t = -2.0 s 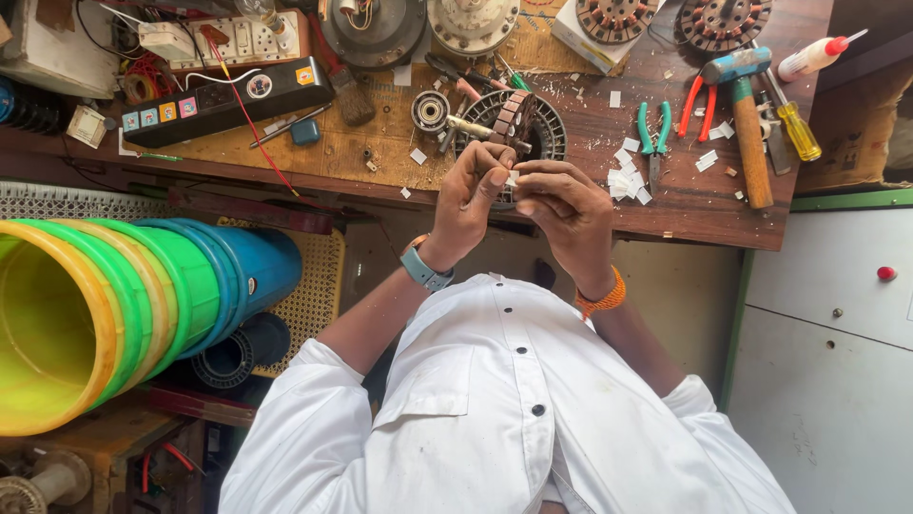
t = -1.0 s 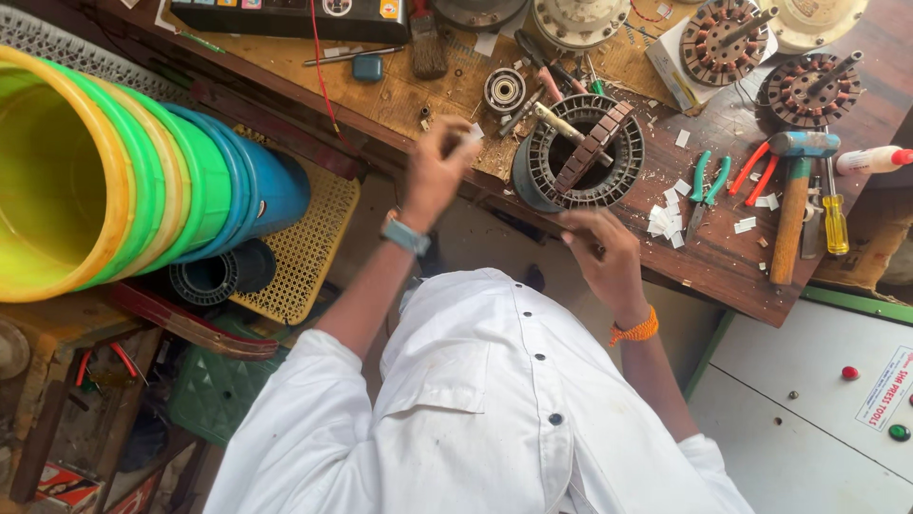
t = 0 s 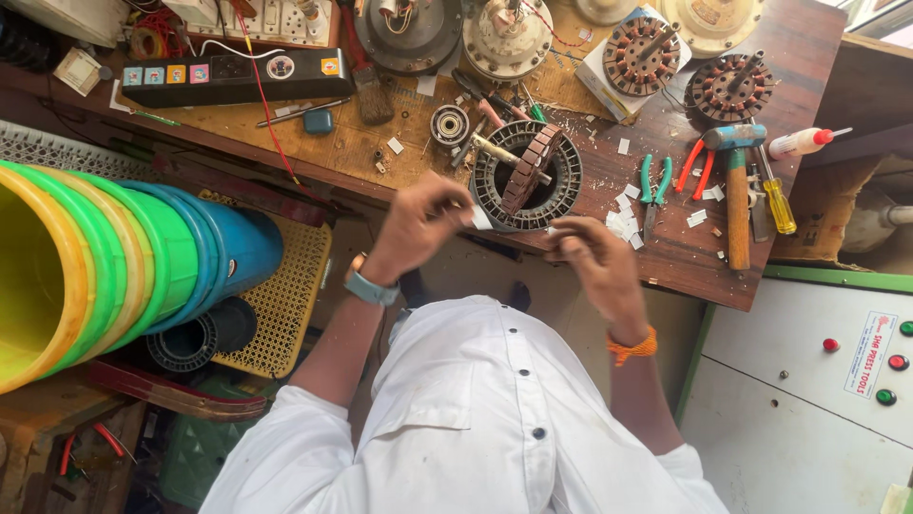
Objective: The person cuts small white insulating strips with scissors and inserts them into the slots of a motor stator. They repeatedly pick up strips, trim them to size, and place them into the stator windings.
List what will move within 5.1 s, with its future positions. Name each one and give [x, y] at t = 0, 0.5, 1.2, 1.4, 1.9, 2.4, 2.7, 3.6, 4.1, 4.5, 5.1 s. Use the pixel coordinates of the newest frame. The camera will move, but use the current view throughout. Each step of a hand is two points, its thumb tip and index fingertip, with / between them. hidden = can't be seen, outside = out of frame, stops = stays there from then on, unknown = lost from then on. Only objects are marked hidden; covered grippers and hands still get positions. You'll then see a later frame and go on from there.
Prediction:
small white insulating strip: [551, 231] [552, 249] [554, 237] [555, 233] [548, 197] [544, 178] [542, 167] [564, 164] [564, 164] [564, 164] hidden
small white insulating strip: [481, 217] [537, 257] hidden hidden hidden hidden hidden hidden hidden hidden hidden
left hand: [469, 216]/[467, 204] [538, 276]/[548, 251] [570, 281]/[566, 257] [564, 241]/[538, 239] [526, 199]/[514, 174] [526, 190]/[522, 147] [527, 194]/[523, 147] [530, 188]/[524, 162] [546, 175]/[531, 157] [549, 173]/[535, 158] [541, 173]/[528, 163]
right hand: [565, 243]/[555, 229] [552, 244]/[549, 239] [567, 253]/[566, 249] [559, 249]/[556, 235] [549, 205]/[554, 204] [541, 167]/[545, 165] [544, 171]/[550, 163] [642, 204]/[647, 193] [634, 191]/[644, 181] [648, 199]/[653, 187] [677, 214]/[681, 202]

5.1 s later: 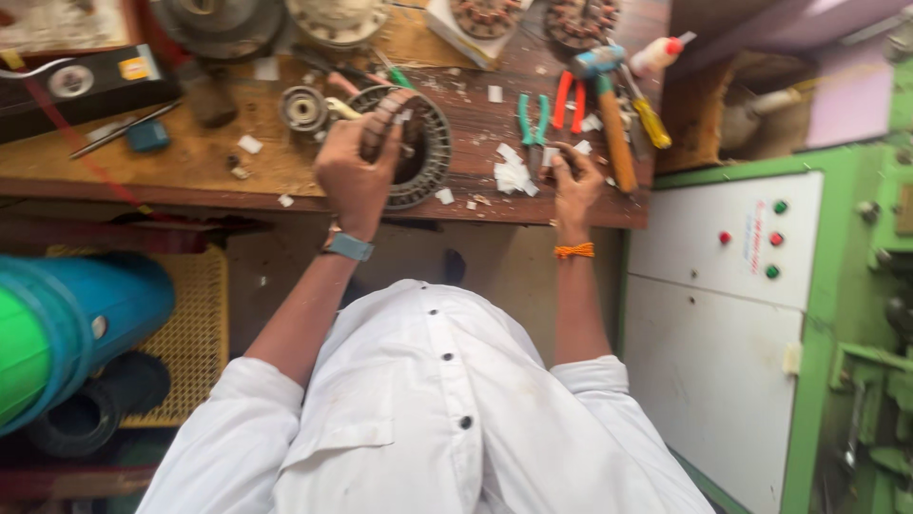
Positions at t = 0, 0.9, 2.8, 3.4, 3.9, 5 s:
steel scissors: hidden hidden hidden [558, 257] [511, 270] [520, 239]
long white insulating strip: [549, 157] [539, 189] [591, 291] [564, 200] [484, 181] [500, 189]
left hand: [394, 129]/[377, 121] [294, 209]/[335, 204] [592, 297]/[594, 284] [563, 172]/[570, 181] [477, 168]/[484, 161] [496, 180]/[502, 173]
right hand: [554, 144]/[554, 130] [543, 187]/[558, 191] unknown

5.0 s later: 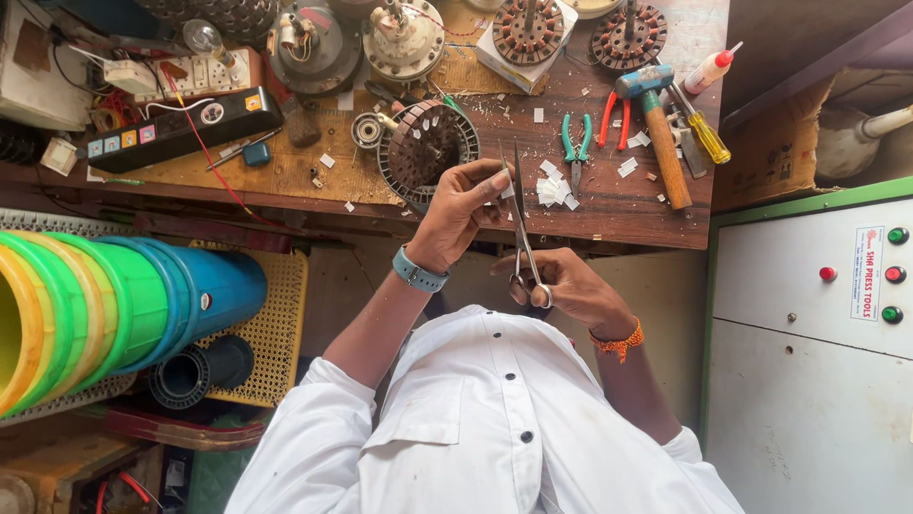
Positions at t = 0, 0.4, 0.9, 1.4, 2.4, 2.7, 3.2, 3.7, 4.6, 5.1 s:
steel scissors: [522, 233] [516, 233] [534, 241] [532, 247] [605, 165] [606, 164] [562, 191] [581, 194] [526, 205] [517, 228]
long white insulating strip: [506, 186] [498, 187] [512, 199] [510, 205] [537, 180] [538, 187] [539, 198] [541, 207] [493, 163] [495, 177]
left hand: [500, 176]/[511, 172] [493, 178]/[504, 178] [505, 187]/[513, 180] [502, 192]/[508, 187] [522, 204]/[547, 165] [519, 216]/[554, 185] [528, 215]/[545, 195] [545, 214]/[547, 209] [491, 156]/[492, 139] [491, 167]/[506, 158]
right hand: [530, 304]/[496, 273] [520, 302]/[511, 289] [544, 318]/[526, 295] [541, 325]/[537, 309] [541, 211]/[541, 183] [546, 208]/[550, 190] [547, 217]/[551, 199] [542, 218]/[553, 197] [514, 260]/[495, 234] [532, 301]/[497, 280]

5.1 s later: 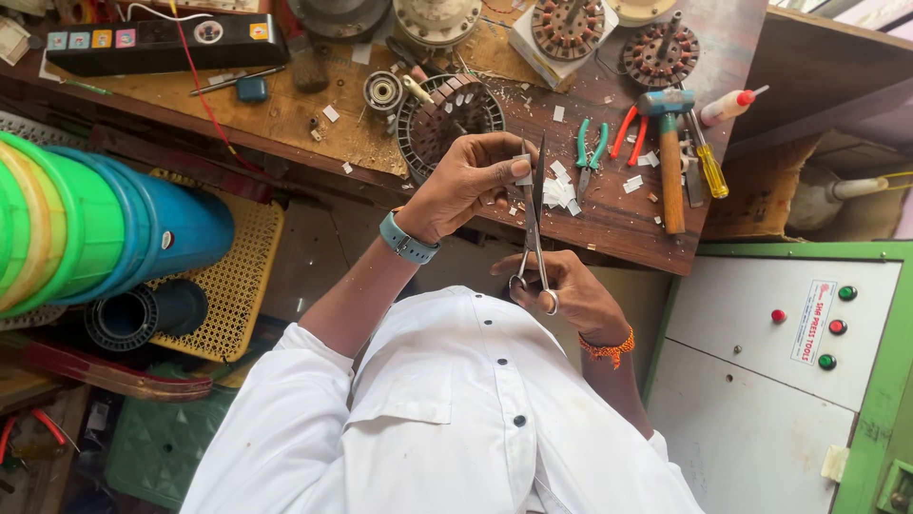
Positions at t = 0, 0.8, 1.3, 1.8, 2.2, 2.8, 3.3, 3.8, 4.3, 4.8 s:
steel scissors: [534, 228] [520, 226] [521, 233] [617, 212] [586, 182] hidden hidden [555, 214] stops
long white insulating strip: [524, 173] [506, 166] [503, 178] [490, 178] [518, 188] [529, 200] [499, 199] [476, 221] [461, 174] [448, 134]
left hand: [524, 162]/[538, 155] [503, 154]/[516, 150] [501, 167]/[511, 163] [496, 183]/[499, 173] [514, 192]/[511, 166] [518, 208]/[521, 190] [492, 206]/[487, 208] [478, 234]/[473, 208] [464, 212]/[457, 217] [436, 145]/[416, 101]
right hand: [541, 306]/[499, 276] [508, 297]/[500, 279] [521, 310]/[514, 296] [596, 233]/[623, 223] [574, 197]/[584, 185] [530, 214]/[532, 209] [513, 206]/[516, 195] [483, 218]/[489, 217] [470, 226]/[479, 214] [453, 139]/[457, 136]

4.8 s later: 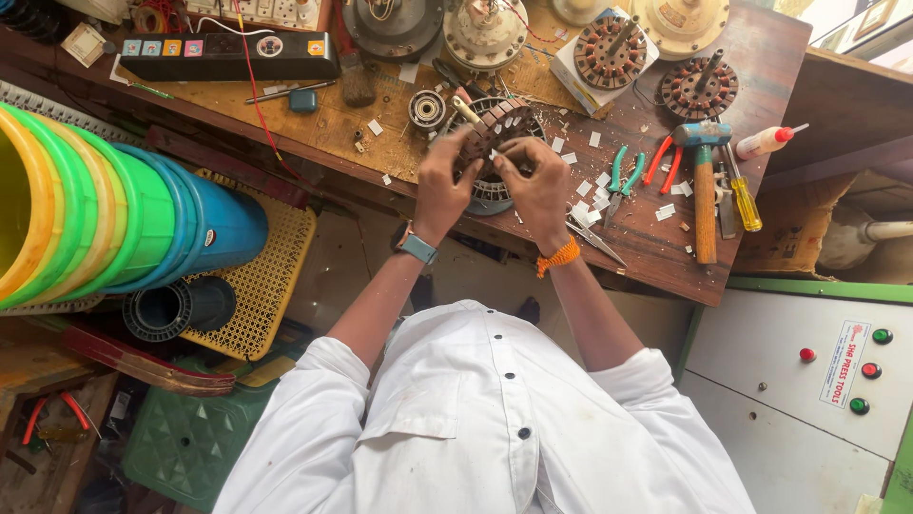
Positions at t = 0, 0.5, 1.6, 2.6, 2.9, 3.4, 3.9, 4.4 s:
steel scissors: [592, 238] [592, 238] [651, 255] [658, 245] stops
brown slotted stator with shaft: [492, 136] [492, 134] [486, 135] [481, 175] stops
wide white insulating strip: hidden hidden hidden [610, 266] [651, 275] hidden hidden hidden
left hand: [481, 163]/[466, 121] [506, 151]/[489, 101] [498, 127]/[479, 116] [562, 245]/[559, 239] [615, 259]/[624, 239] [597, 243]/[598, 242] [473, 268]/[472, 260] [487, 293]/[489, 285]
right hand: [498, 159]/[502, 156] [547, 183]/[550, 171] [635, 251]/[633, 244] [613, 261]/[616, 255] [652, 269]/[659, 277] [643, 257]/[635, 266] [613, 315]/[607, 316] [609, 400]/[604, 398]

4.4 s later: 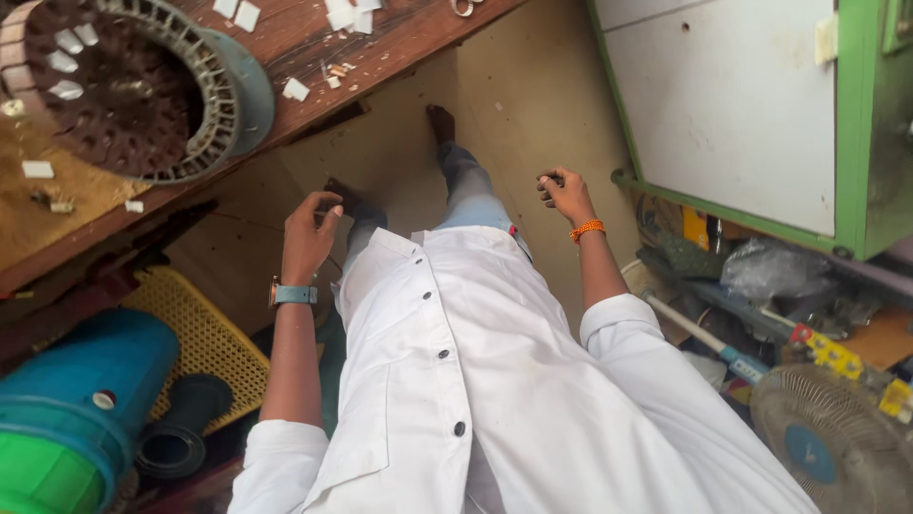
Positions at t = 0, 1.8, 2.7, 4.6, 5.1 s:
wide white insulating strip: hidden [521, 98] [557, 158] hidden [414, 103]
right hand: [533, 170]/[529, 170] [516, 86]/[510, 77] [554, 139]/[546, 133] outside [417, 97]/[418, 92]

